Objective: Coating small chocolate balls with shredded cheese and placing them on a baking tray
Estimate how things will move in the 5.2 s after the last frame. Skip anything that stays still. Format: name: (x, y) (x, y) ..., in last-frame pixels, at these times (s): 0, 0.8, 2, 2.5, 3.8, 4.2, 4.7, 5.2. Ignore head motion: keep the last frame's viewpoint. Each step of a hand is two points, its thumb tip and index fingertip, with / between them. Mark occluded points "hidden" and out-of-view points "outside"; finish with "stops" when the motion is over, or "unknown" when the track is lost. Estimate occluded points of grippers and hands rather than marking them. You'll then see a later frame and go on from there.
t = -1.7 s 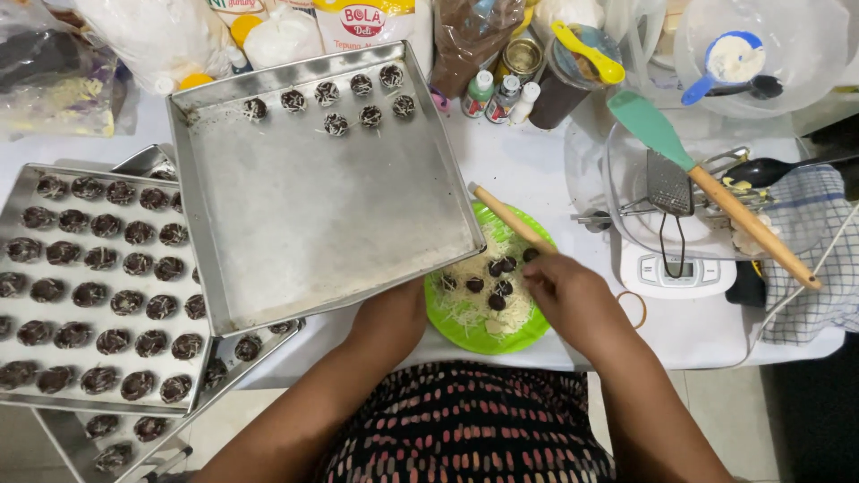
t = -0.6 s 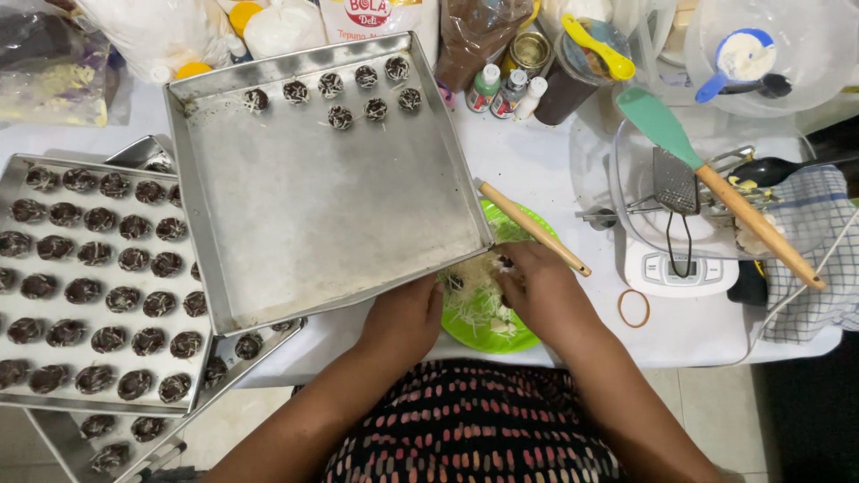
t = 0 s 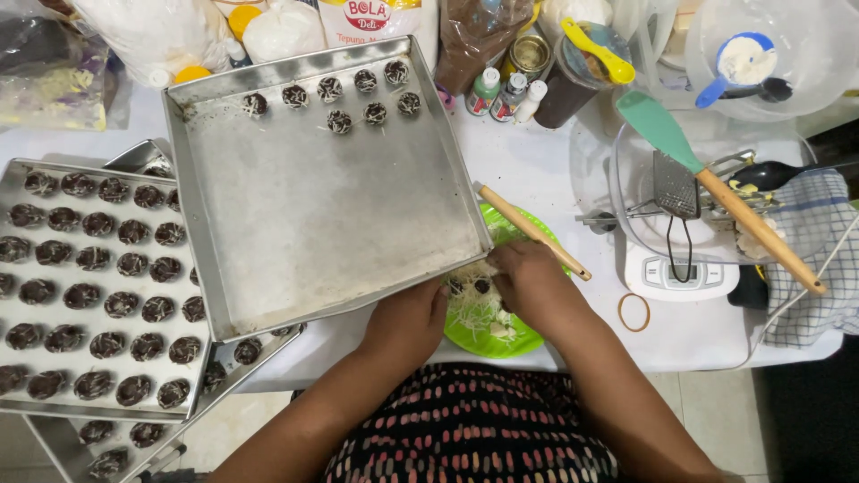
cheese-coated chocolate ball: hidden (490, 272) (485, 275) (490, 268) hidden (505, 252) (494, 268) (498, 267)
left hand: (446, 291)/(446, 276) (443, 290)/(446, 272) (441, 294)/(443, 275) (450, 326)/(471, 311) (474, 173)/(558, 154) (468, 170)/(548, 152) (461, 165)/(543, 145) (489, 177)/(568, 168)
right hand: (495, 279)/(493, 263) (508, 269)/(494, 249) (514, 265)/(500, 250) (504, 272)/(494, 256) (497, 305)/(493, 244) (505, 293)/(511, 230) (514, 336)/(504, 292) (510, 308)/(516, 250)

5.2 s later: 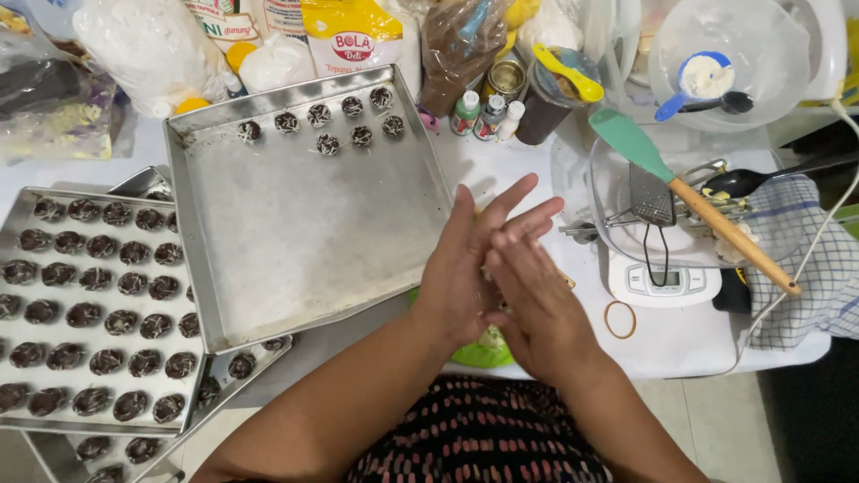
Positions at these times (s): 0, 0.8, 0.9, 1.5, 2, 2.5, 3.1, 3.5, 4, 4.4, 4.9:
cheese-coated chocolate ball: (479, 276) (484, 274) (477, 268) (530, 269) (429, 218) (405, 226) stops
cheese-coated chocolate ball: hidden hidden hidden hidden hidden hidden hidden hidden hidden (483, 271) (511, 272)
left hand: (461, 189)/(537, 179) (441, 184)/(523, 168) (439, 183)/(519, 171) (483, 217)/(543, 206) (497, 318)/(518, 295) (442, 310)/(467, 265) (437, 309)/(450, 266) (438, 306)/(447, 263) (442, 308)/(457, 268) (450, 325)/(483, 301) (489, 256)/(506, 215)
right hand: (490, 314)/(493, 258) (520, 316)/(505, 274) (548, 296)/(532, 268) (534, 286)/(542, 240) (430, 228)/(410, 182) (495, 212)/(491, 199) (488, 274)/(479, 259) (478, 281)/(478, 271) (476, 279)/(474, 275) (482, 283)/(477, 263) (508, 284)/(502, 251)

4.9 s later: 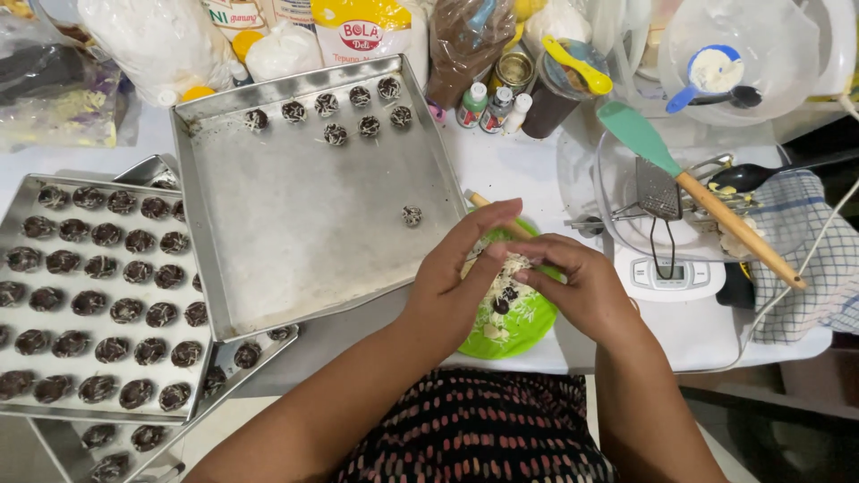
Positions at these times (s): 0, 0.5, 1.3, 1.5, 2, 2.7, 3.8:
cheese-coated chocolate ball: (517, 264) (522, 253) (503, 242) (499, 239) hidden hidden (537, 247)
left hand: (498, 246)/(515, 205) (511, 196)/(535, 170) (458, 163)/(521, 145) (439, 154)/(506, 132) (463, 169)/(528, 152) (466, 175)/(532, 160) (504, 208)/(527, 179)
right hand: (513, 276)/(508, 243) (517, 266)/(520, 231) (500, 282)/(492, 231) (513, 283)/(508, 228) (499, 304)/(489, 250) (486, 304)/(484, 243) (537, 260)/(542, 219)

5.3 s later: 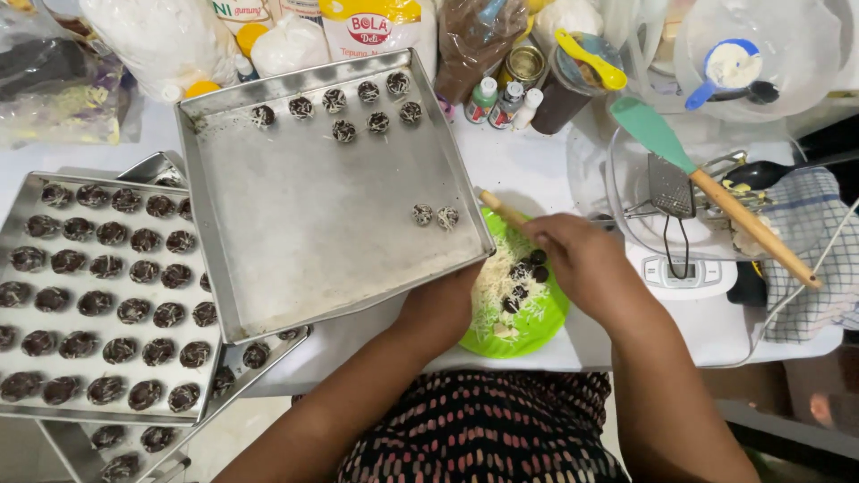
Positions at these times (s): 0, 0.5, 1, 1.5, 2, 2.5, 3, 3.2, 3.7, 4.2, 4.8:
cheese-coated chocolate ball: hidden hidden hidden hidden hidden hidden (478, 274) (481, 271) (484, 267) (490, 260) (488, 261)
right hand: (542, 240)/(527, 231) (492, 273)/(484, 260) (466, 288)/(465, 277) (510, 258)/(495, 237) (493, 279)/(486, 262) (476, 280)/(470, 271) (470, 287)/(466, 267) (476, 282)/(481, 271) (480, 277)/(487, 272) (487, 273)/(493, 261) (501, 261)/(492, 249)

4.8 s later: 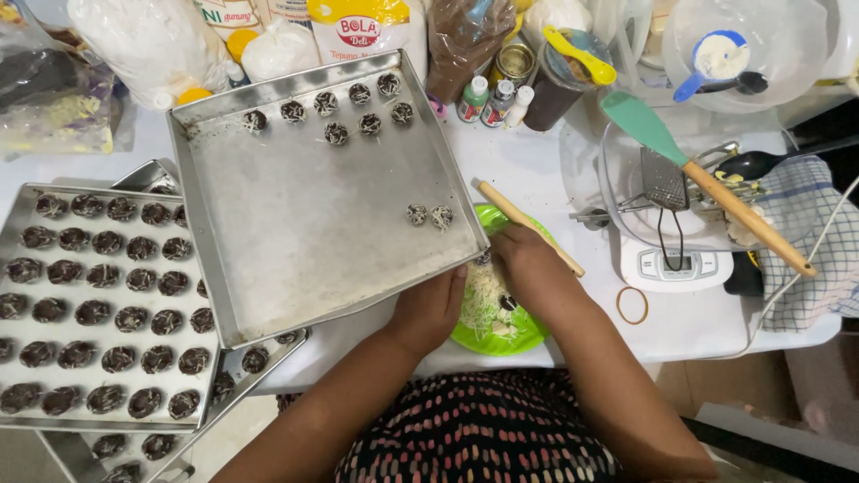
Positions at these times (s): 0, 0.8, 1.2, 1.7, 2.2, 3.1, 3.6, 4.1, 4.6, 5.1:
cheese-coated chocolate ball: (483, 259) (482, 259) (490, 258) (501, 256) (512, 255) (501, 253) (492, 252) (496, 258) (497, 269) (558, 231)
left hand: (461, 271)/(468, 250) (461, 272)/(466, 253) (464, 270)/(469, 256) (470, 275)/(472, 252) (496, 321)/(516, 283) (460, 171)/(530, 155) (444, 162)/(516, 139) (452, 177)/(525, 154) (455, 185)/(527, 163) (535, 294)/(549, 269)
right hand: (496, 258)/(486, 247) (495, 253)/(488, 241) (491, 277)/(490, 267) (487, 268)/(482, 261) (520, 264)/(510, 242) (496, 287)/(491, 231) (511, 313)/(501, 263) (584, 273)/(560, 235) (501, 285)/(494, 262) (573, 241)/(571, 211)

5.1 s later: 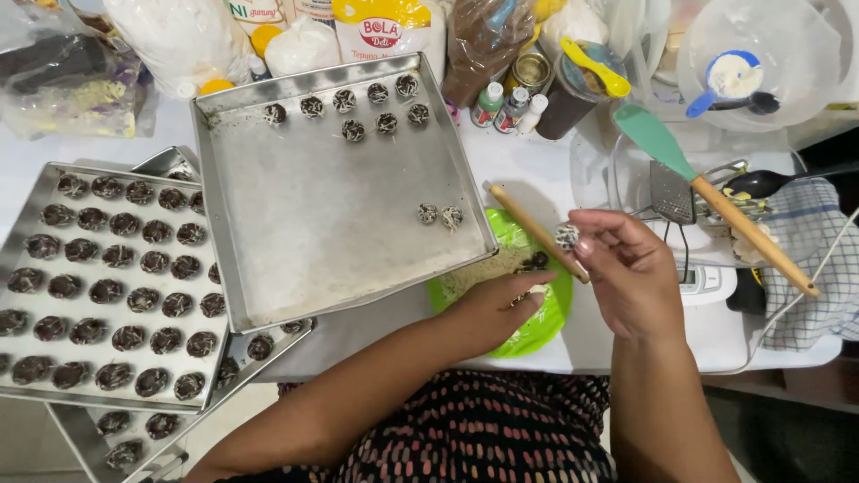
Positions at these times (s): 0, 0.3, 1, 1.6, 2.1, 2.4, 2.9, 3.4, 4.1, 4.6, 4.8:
cheese-coated chocolate ball: (566, 237) (439, 235) (423, 238) stops
cheese-coated chocolate ball: hidden hidden hidden (496, 269) (502, 275) (505, 279) (510, 285) (507, 291) (496, 277) stops
left hand: (540, 297)/(556, 274) (516, 303)/(524, 287) (466, 286)/(490, 248) (473, 267)/(468, 241) (506, 301)/(503, 263) (503, 299)/(502, 281) (496, 294)/(504, 267) (505, 310)/(507, 274) (490, 297)/(492, 262) (473, 287)/(478, 257) (475, 284)/(482, 267)
right hand: (581, 247)/(581, 217) (446, 240)/(433, 218) (526, 292)/(504, 268) (499, 285)/(491, 258) (509, 253)/(495, 240) (496, 269)/(487, 263) (531, 289)/(521, 278) (513, 313)/(505, 280) (503, 290)/(495, 261) (496, 294)/(490, 272) (500, 285)/(494, 265)

